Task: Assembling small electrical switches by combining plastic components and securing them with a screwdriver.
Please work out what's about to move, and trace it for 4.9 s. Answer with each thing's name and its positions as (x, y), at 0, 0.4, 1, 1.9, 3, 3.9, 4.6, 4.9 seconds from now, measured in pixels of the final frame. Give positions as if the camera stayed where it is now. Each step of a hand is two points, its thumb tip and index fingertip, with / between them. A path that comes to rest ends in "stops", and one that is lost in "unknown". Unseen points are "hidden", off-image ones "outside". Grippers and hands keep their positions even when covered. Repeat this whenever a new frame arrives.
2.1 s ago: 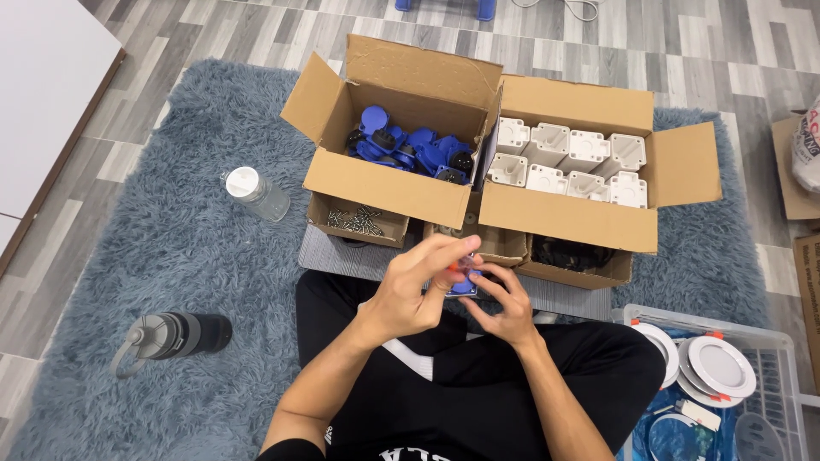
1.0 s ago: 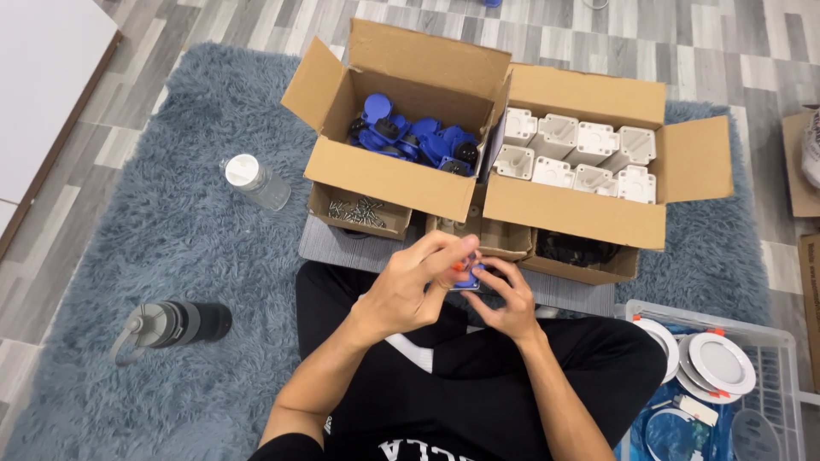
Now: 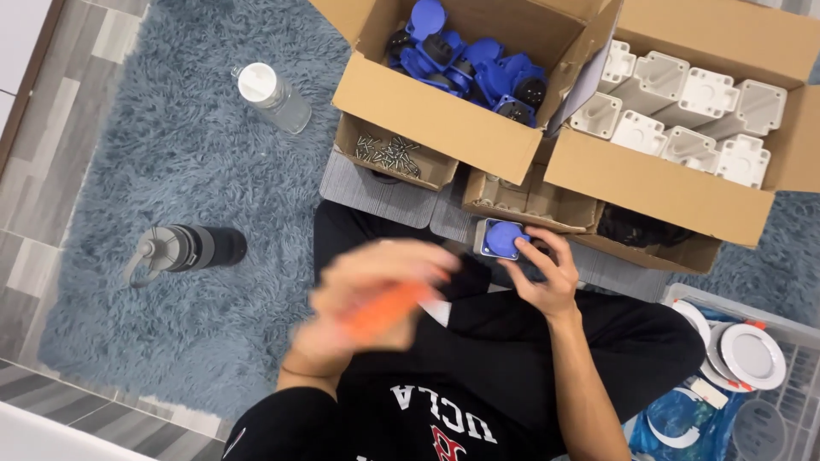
orange-handled screwdriver: (407, 297) (374, 172) (376, 185) (403, 271) (402, 266) (380, 227) (440, 209) (464, 216)
small metal screw: hidden hidden hidden (504, 290) (496, 292) (473, 243) hidden hidden
left hand: (432, 306)/(434, 278) (378, 173)/(324, 179) (380, 186)/(336, 191) (390, 271)/(308, 242) (390, 268)/(314, 232) (375, 228)/(274, 197) (451, 217)/(404, 157) (481, 226)/(461, 169)
right hand: (504, 254)/(517, 238) (500, 256)/(514, 240) (498, 260)/(512, 243) (496, 296)/(496, 277) (496, 295)/(497, 286) (475, 255)/(475, 254) (475, 260)/(479, 263) (473, 262)/(479, 265)

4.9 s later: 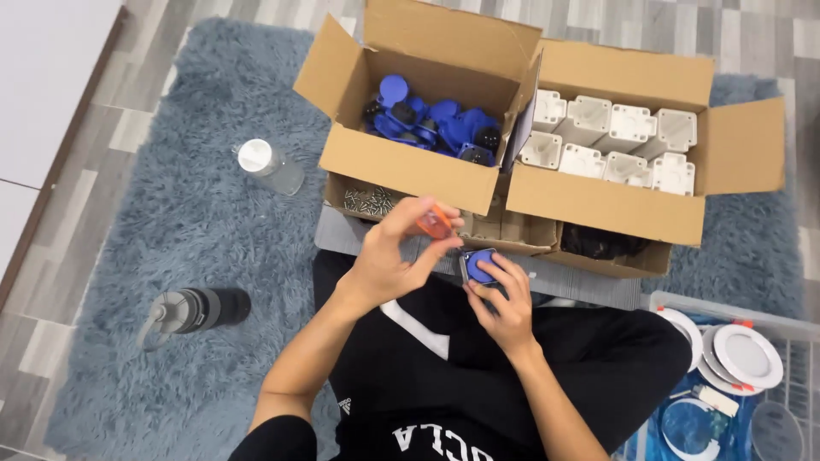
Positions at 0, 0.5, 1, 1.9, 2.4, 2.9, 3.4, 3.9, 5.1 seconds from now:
orange-handled screwdriver: (443, 230) (471, 231) (482, 234) (484, 222) (487, 229) (487, 232) (485, 233) (490, 226) (486, 233)
left hand: (461, 240)/(434, 192) (493, 239)/(491, 196) (508, 243)/(510, 194) (503, 226)/(508, 184) (510, 241)/(510, 199) (508, 241)/(511, 203) (505, 244)/(510, 204) (502, 235)/(509, 195) (484, 224)/(515, 199)

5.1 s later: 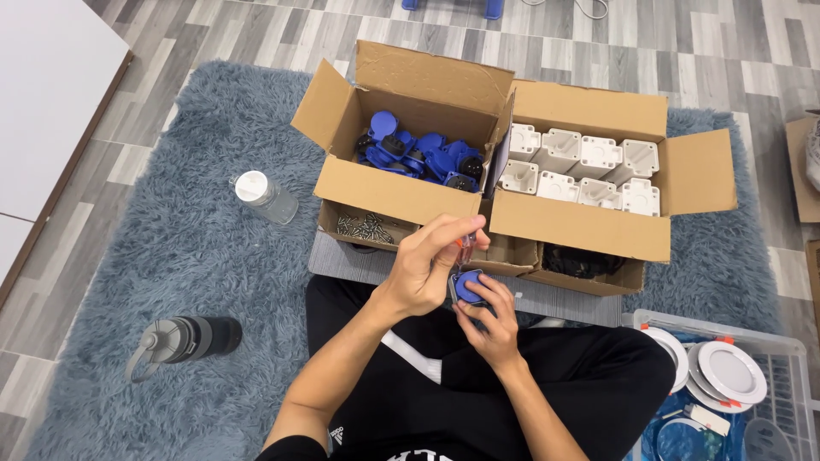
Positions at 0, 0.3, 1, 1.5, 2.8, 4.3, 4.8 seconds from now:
left hand: (463, 240)/(490, 217) (481, 252)/(485, 217) (468, 244)/(491, 217) (469, 242)/(490, 217) (490, 261)/(483, 210) (475, 250)/(478, 213) (467, 245)/(478, 211)

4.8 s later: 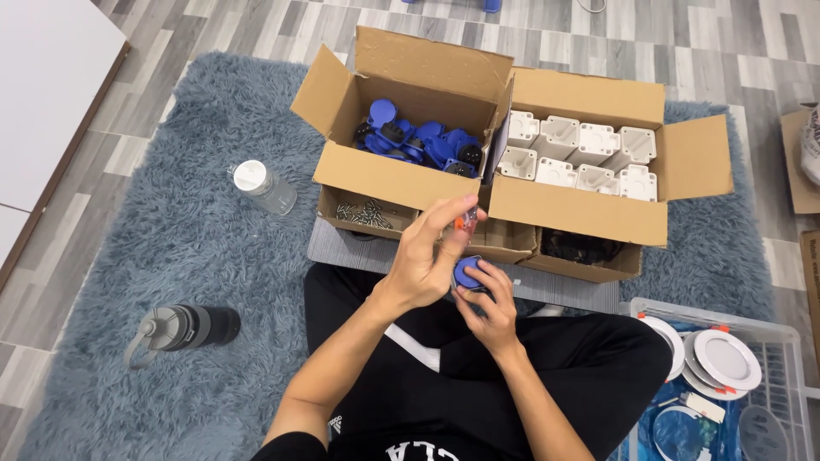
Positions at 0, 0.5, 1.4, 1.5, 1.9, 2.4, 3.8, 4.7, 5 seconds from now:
orange-handled screwdriver: (464, 227) (464, 257) (449, 374) stops
white socket box with blue cap: (468, 274) (473, 274) (472, 276) (475, 279) (487, 326) (469, 350) (470, 340) stops
left hand: (467, 230)/(479, 196) (487, 252)/(478, 198) (441, 365)/(461, 361) (445, 365)/(465, 366) (447, 376)/(458, 381) (451, 335)/(467, 321) (466, 358)/(468, 318) (466, 370)/(471, 326) (462, 353)/(464, 315)
right hand: (454, 288)/(458, 288) (455, 287)/(460, 286) (456, 289)/(484, 261) (461, 292)/(484, 264) (487, 344)/(497, 302) (473, 376)/(478, 339) (475, 363)/(479, 319) (486, 343)/(480, 320) (475, 362)/(478, 322)

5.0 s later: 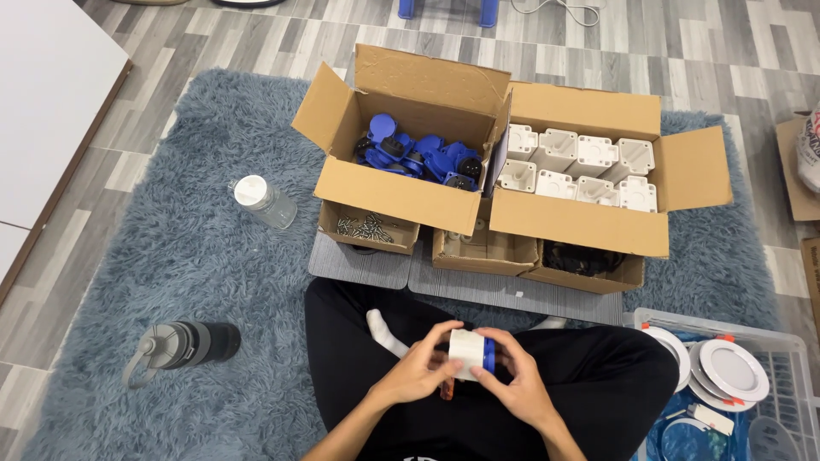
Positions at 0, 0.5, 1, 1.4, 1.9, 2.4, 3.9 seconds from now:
white socket box with blue cap: (470, 355) (467, 353) (468, 353) (475, 355) (472, 358) (477, 362) (819, 433)
left hand: (461, 364)/(462, 326) (464, 374)/(467, 336) (456, 355)/(464, 333) (464, 380)/(467, 340) (454, 354)/(464, 332) (465, 394)/(471, 340) (474, 381)/(477, 356)
right hand: (474, 374)/(476, 333) (483, 362)/(480, 323) (478, 381)/(475, 334) (488, 358)/(479, 322) (472, 383)/(470, 350) (488, 358)/(481, 329) outside

